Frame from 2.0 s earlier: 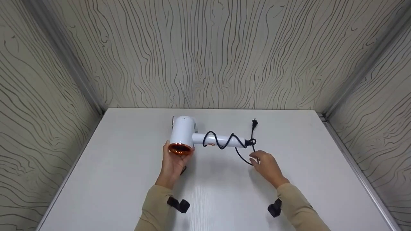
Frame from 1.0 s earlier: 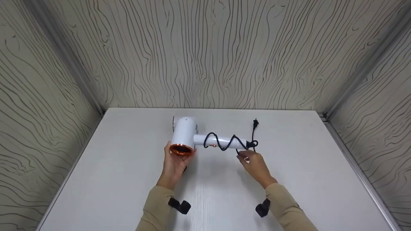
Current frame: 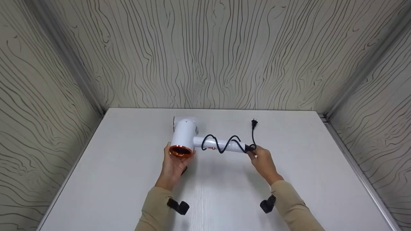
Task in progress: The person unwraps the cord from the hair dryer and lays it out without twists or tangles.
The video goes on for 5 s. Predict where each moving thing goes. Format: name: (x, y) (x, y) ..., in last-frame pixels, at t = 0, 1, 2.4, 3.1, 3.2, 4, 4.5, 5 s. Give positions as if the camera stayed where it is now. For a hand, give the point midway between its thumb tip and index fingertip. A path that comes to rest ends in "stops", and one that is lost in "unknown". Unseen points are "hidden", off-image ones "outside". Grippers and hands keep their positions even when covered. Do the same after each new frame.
black power cord: (234, 136) (237, 136) (238, 153) (241, 154) (241, 154) (248, 157) (251, 157) (249, 163)
right hand: (252, 157) (259, 150) (266, 163) (271, 170) (272, 171) (277, 175) (282, 175) (279, 177)

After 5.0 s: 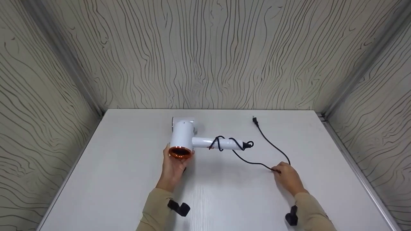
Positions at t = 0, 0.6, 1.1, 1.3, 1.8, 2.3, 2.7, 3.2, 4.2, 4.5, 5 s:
black power cord: (249, 162) (247, 164) (246, 164) (246, 165) (243, 164) (239, 162) (238, 161) (240, 158) (247, 147) (248, 144) (249, 142)
right hand: (278, 176) (275, 174) (266, 170) (262, 169) (252, 166) (244, 165) (240, 166) (242, 164) (255, 155) (256, 153) (259, 153)

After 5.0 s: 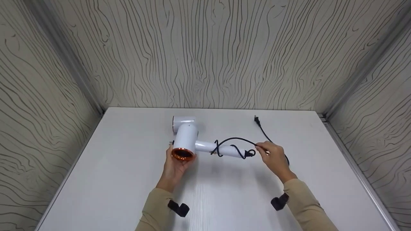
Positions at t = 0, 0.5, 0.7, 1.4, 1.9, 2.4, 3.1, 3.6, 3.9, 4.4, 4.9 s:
black power cord: (251, 142) (253, 145) (254, 147) (253, 155) (256, 160) (264, 166) (270, 167) (273, 167) (272, 169) stops
right hand: (261, 153) (264, 156) (265, 158) (263, 165) (266, 171) (274, 176) (281, 178) (284, 179) (283, 180) stops

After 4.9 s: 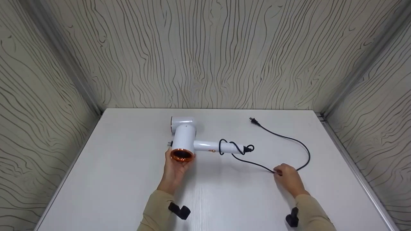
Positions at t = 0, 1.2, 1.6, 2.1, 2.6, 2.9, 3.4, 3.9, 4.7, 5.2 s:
black power cord: (269, 170) (253, 163) (246, 161) (241, 161) (242, 159) (246, 159) (251, 153) (253, 149) (255, 150) (256, 154)
right hand: (280, 178) (256, 168) (245, 165) (239, 165) (241, 164) (247, 163) (251, 159) (254, 154) (257, 155) (258, 160)

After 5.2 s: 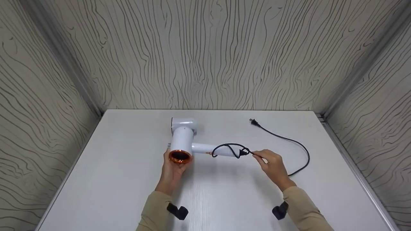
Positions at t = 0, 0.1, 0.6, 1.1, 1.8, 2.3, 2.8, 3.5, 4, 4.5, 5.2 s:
black power cord: (256, 155) (256, 155) (256, 159) (256, 164) (258, 168) (263, 168) (268, 169) (268, 169) (268, 169) (265, 171) (262, 173)
right hand: (258, 161) (258, 162) (256, 165) (255, 168) (259, 173) (267, 174) (271, 174) (271, 175) (271, 175) (272, 175) (267, 173)

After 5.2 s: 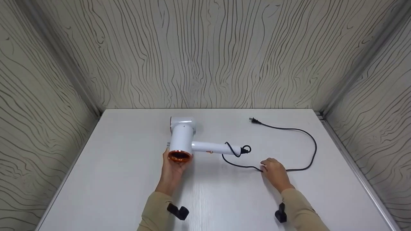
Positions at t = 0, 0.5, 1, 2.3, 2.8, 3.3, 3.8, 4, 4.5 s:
black power cord: (261, 171) (253, 166) (246, 167) (260, 170) (268, 173) (278, 174) (281, 173) (282, 172) (285, 172)
right hand: (266, 171) (257, 168) (248, 168) (239, 170) (246, 166) (251, 161) (254, 157) (255, 156) (257, 160)

